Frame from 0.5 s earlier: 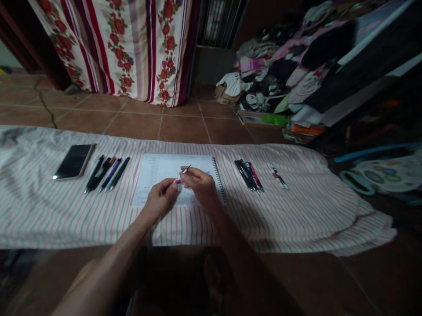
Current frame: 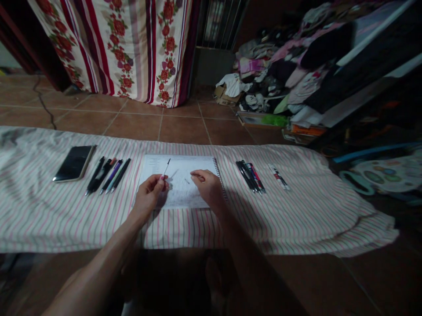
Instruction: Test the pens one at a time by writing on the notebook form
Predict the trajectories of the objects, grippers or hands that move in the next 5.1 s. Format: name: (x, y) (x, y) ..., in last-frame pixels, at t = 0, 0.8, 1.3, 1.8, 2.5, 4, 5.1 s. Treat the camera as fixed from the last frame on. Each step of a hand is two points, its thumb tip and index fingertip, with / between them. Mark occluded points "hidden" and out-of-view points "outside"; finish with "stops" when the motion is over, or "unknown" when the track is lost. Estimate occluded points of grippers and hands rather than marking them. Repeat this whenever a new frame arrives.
pink pen body with ink refill: (163, 177) (166, 177) (171, 180) (176, 180) (179, 181) (184, 186) (184, 186)
pink pen front barrel: (196, 176) (208, 175) hidden hidden hidden hidden hidden
small pen spring: (187, 182) (187, 181) (190, 169) (199, 165) (207, 165) (196, 172) (195, 173)
left hand: (167, 179)/(167, 179) (172, 180)/(170, 179) (177, 182)/(176, 181) (182, 184)/(180, 183) (186, 185)/(182, 184) (189, 190)/(188, 189) (188, 189)/(188, 189)
right hand: (194, 177)/(190, 175) (189, 182)/(188, 184) (189, 171)/(191, 172) (198, 168)/(200, 169) (208, 166)/(209, 164) (201, 168)/(202, 169) (199, 168)/(199, 170)

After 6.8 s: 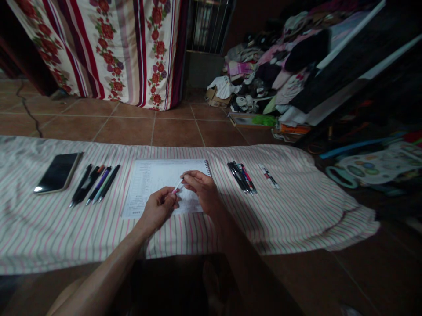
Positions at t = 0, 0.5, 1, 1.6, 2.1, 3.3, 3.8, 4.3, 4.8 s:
small pen spring: (182, 178) (182, 177) (181, 177) (180, 179) (181, 177) (184, 172) (183, 176) (185, 174) (190, 170)
right hand: (185, 176)/(184, 176) (184, 176)/(182, 172) (184, 175)/(181, 174) (182, 176)/(178, 175) (182, 177)/(180, 172) (186, 174)/(184, 171) (183, 176)/(181, 173) (185, 174)/(184, 172) (192, 170)/(190, 169)

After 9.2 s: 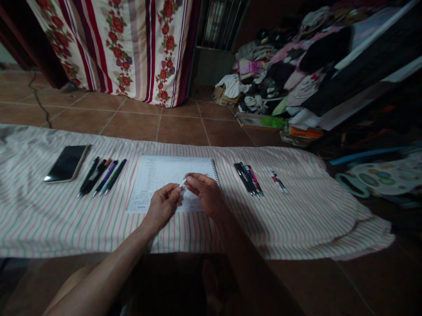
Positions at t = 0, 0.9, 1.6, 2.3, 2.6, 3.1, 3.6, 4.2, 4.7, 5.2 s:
pink pen body with ink refill: (181, 186) (181, 186) (180, 185) (177, 183) (177, 183) (169, 179) (167, 179) (174, 181) (176, 183) (181, 186)
pink pen front barrel: hidden hidden hidden (201, 180) (201, 180) (201, 180) (201, 180) (202, 179) (202, 182) (211, 167)
left hand: (183, 188)/(184, 191) (184, 187)/(184, 190) (183, 186)/(183, 189) (181, 185)/(181, 187) (180, 184)/(180, 186) (172, 180)/(173, 182) (170, 179)/(171, 182) (178, 183)/(178, 186) (180, 184)/(179, 187) (184, 188)/(184, 192)
right hand: (188, 177)/(186, 177) (188, 176)/(187, 173) (193, 173)/(191, 171) (214, 162)/(205, 168) (214, 162)/(204, 169) (211, 168)/(211, 172) (207, 174)/(202, 172) (203, 178)/(204, 178) (199, 183)/(196, 181) (209, 164)/(208, 165)

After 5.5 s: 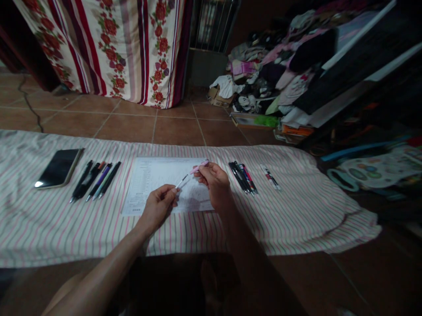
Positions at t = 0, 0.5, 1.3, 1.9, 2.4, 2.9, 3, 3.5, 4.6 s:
pink pen front barrel: (200, 167) (198, 167) (194, 169) (189, 171) (185, 173) (179, 176) (179, 176) (182, 174) (180, 172)
right hand: (199, 165)/(200, 166) (196, 166)/(199, 166) (193, 168)/(196, 168) (190, 170)/(192, 169) (184, 176)/(185, 172) (181, 179)/(182, 176) (181, 179)/(182, 176) (182, 177)/(184, 175) (180, 178)/(181, 176)

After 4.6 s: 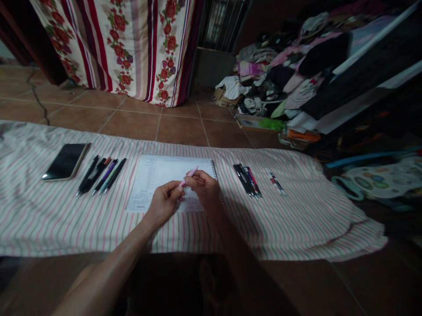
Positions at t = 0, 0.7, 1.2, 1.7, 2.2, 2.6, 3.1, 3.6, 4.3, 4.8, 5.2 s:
pink pen front barrel: (192, 173) (194, 175) (198, 178) (196, 178) (191, 176) (197, 180) (192, 176) (191, 180) (191, 180) (192, 182) (192, 185)
right hand: (186, 178)/(187, 176) (185, 177)/(190, 181) (188, 174)/(196, 187) (183, 176)/(191, 191) (190, 178)/(188, 174) (189, 178)/(196, 184) (191, 177)/(187, 174) (186, 178)/(193, 184) (196, 176)/(192, 172) (196, 179)/(196, 181) (196, 178)/(201, 187)

